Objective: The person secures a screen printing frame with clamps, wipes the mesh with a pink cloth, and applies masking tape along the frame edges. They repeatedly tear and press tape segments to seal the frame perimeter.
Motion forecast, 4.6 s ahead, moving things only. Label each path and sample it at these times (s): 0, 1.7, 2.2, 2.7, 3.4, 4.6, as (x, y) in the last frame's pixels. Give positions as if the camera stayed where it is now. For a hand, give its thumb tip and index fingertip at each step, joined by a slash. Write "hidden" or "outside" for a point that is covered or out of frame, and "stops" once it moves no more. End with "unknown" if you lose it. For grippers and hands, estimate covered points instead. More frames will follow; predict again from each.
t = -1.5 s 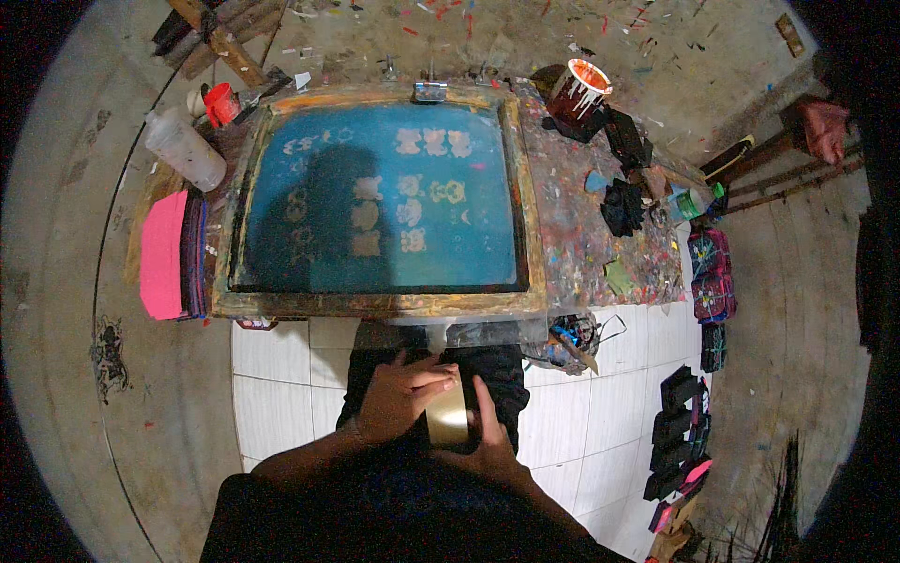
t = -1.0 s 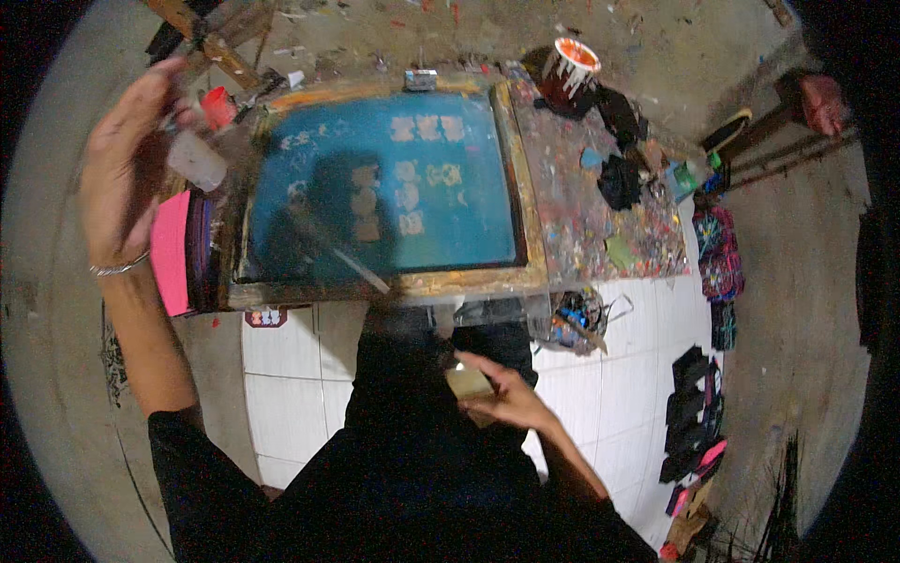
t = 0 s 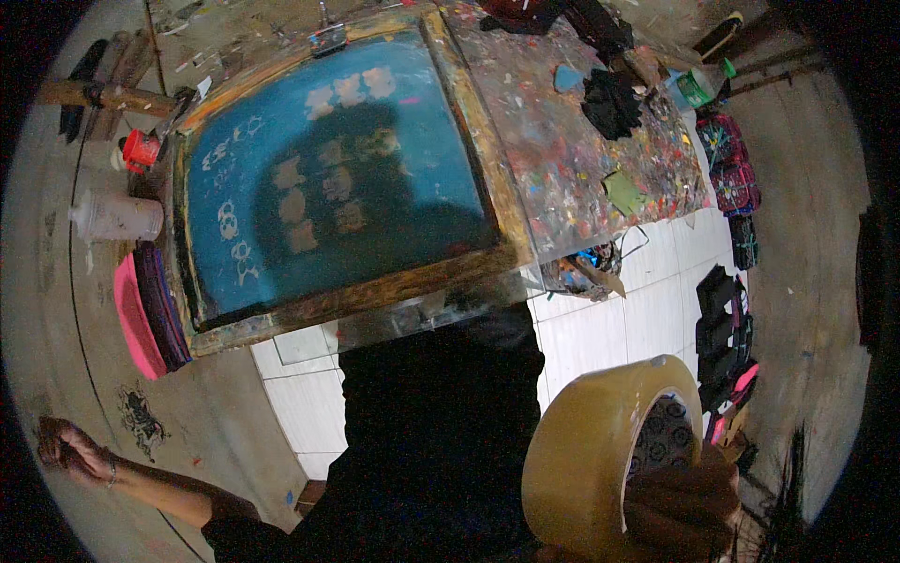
roll of clear yellowish packing tape: (612, 457) (673, 172) stops
long strip of clear tape: hidden hidden (327, 194) (367, 185) (366, 190) (359, 189)
right hand: (553, 514)/(550, 501) (505, 419)/(510, 428) (397, 392)/(403, 335) (398, 400)/(408, 337) (388, 384)/(389, 319) (388, 381)/(386, 315)

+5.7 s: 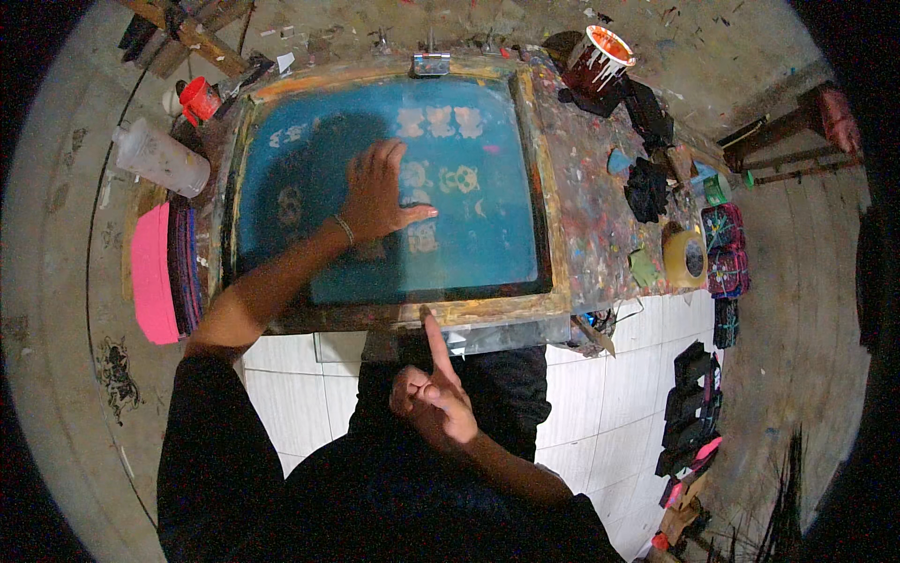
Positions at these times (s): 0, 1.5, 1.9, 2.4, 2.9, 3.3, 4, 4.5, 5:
roll of clear yellowish packing tape: (685, 259) (685, 259) (685, 259) (685, 259) (685, 259) (674, 251) hidden hidden (743, 369)
left hand: (431, 223)/(406, 152) (438, 374)/(447, 323) (440, 367)/(445, 312) (437, 294)/(455, 252) (411, 161)/(431, 134) (433, 184)/(439, 135) (292, 388)/(302, 383) (346, 273)/(344, 267) (343, 271)/(341, 268)
right hand: (422, 391)/(432, 320) (496, 387)/(482, 341) (548, 345)/(530, 319) (564, 318)/(546, 300) (602, 319)/(594, 301) (678, 236)/(695, 223) (660, 225)/(671, 217) (653, 298)/(665, 292) (711, 325)/(714, 323)

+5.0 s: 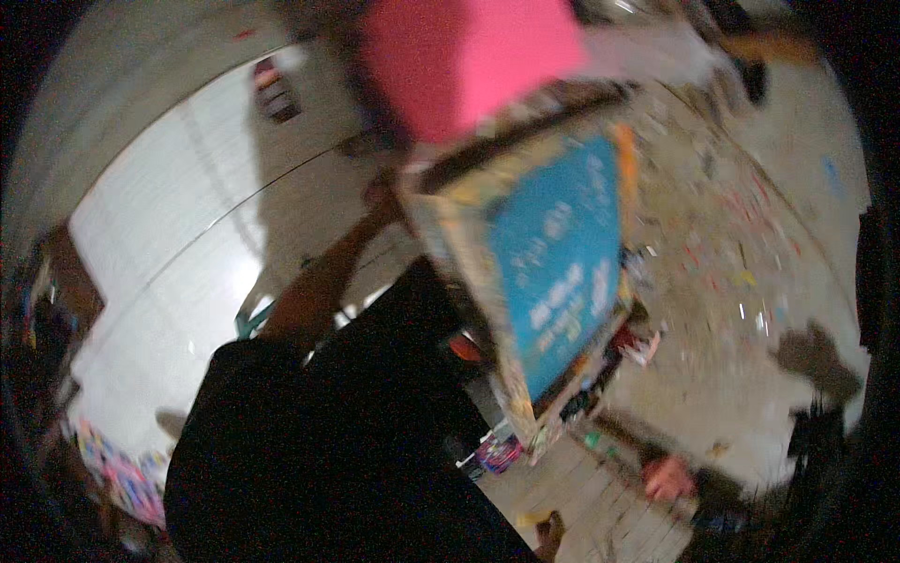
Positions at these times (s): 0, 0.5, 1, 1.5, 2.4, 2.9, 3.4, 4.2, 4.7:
roll of clear yellowish packing tape: (534, 526) (465, 495) (469, 476) (459, 468) (448, 477) (498, 537) (506, 536) (541, 430) (555, 447)
left hand: (385, 189)/(383, 182) (358, 178)/(355, 176) (460, 500)/(492, 467) (473, 460)/(476, 444) unknown
right hand: (538, 494)/(533, 493) (485, 507)/(479, 499) (455, 483)/(457, 477) (451, 476)/(480, 440) (435, 492)/(446, 466) outside outside/(510, 551) (536, 431)/(554, 426) (578, 538)/(580, 533)

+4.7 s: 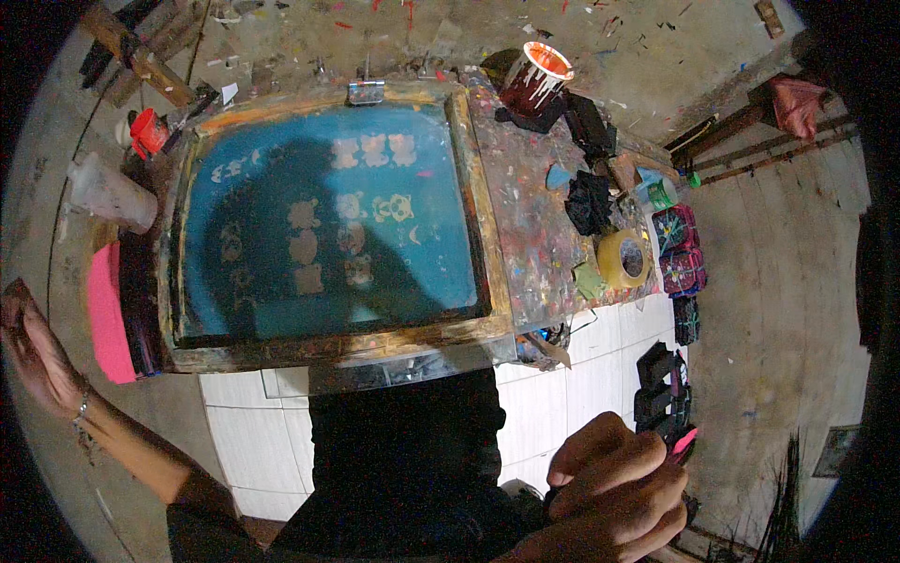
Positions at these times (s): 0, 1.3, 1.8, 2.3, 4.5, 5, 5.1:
long strip of clear tape: hidden (268, 247) (333, 242) (337, 240) (333, 238) stops
right hand: (562, 494)/(579, 475) (343, 445)/(343, 380) (345, 442)/(353, 366) (337, 436)/(358, 363) (352, 425)/(355, 342) (339, 435)/(329, 355) (323, 453)/(303, 378)

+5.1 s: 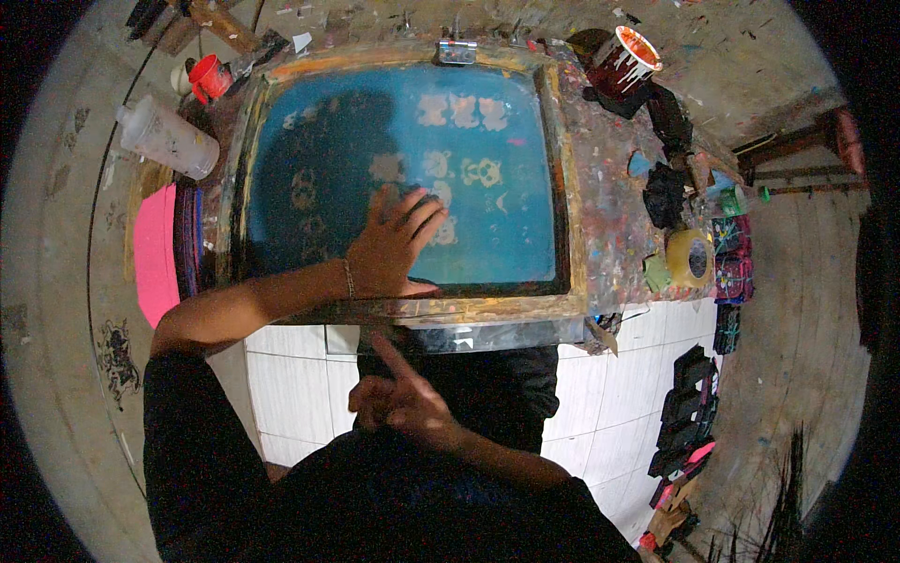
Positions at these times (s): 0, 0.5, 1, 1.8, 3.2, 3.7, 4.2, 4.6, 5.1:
roll of clear yellowish packing tape: (689, 258) (689, 258) (689, 258) (689, 258) (535, 404) (508, 403) (502, 414) (501, 416) (516, 429)
shorter strip of clear tape: hidden hidden hidden hidden hidden hidden (465, 386) (458, 383) (428, 385)
left hand: (432, 291)/(441, 210) (430, 264)/(438, 197) (424, 167)/(436, 127) (437, 115)/(439, 82) (544, 416)/(544, 389) (502, 392)/(504, 381) (440, 362)/(436, 334) (429, 377)/(427, 369) (348, 368)/(343, 363)
right hand: (393, 416)/(373, 335) (410, 400)/(405, 336) (448, 371)/(441, 331) (571, 332)/(576, 306) (562, 408)/(551, 395) (493, 442)/(537, 369) (494, 452)/(509, 385) (495, 450)/(508, 387) (514, 442)/(502, 400)

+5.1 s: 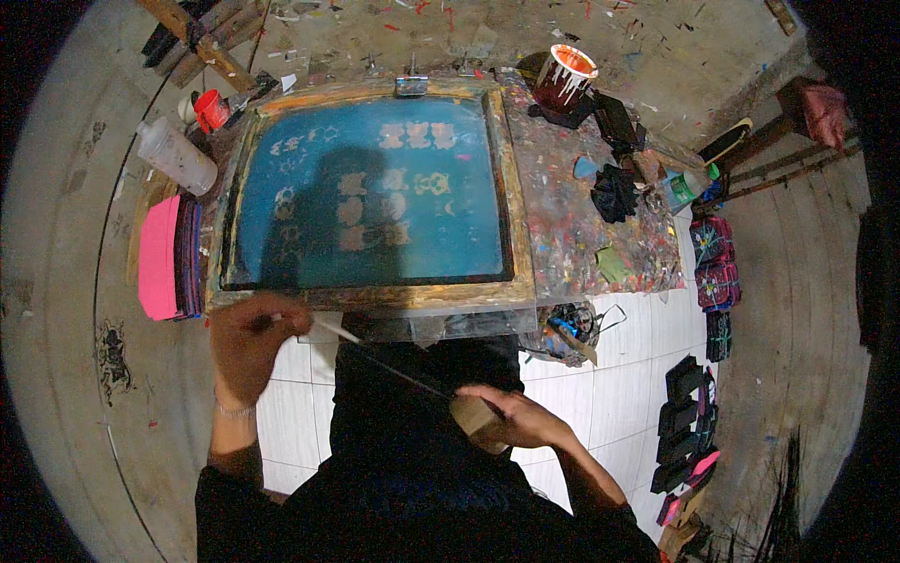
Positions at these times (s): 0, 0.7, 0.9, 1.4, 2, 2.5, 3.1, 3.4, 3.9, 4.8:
roll of clear yellowish packing tape: (478, 421) (584, 422) (584, 410) (647, 262) (661, 255) stops
shorter strip of clear tape: (380, 360) hidden hidden hidden hidden hidden (419, 160) (423, 158) stops
left hand: (303, 327)/(299, 320) (86, 456)/(96, 462) (81, 454)/(92, 463) (146, 288)/(152, 294) (125, 285)/(137, 253) (134, 267)/(156, 240) (349, 167)/(348, 164) (355, 167)/(353, 162) (355, 160)/(350, 156) (357, 166)/(354, 163)
right hand: (477, 435)/(461, 391) (406, 487)/(403, 471) (405, 460)/(398, 449) (643, 263)/(641, 253) (616, 340)/(635, 294) (554, 321)/(562, 306) (497, 162)/(510, 146) stops

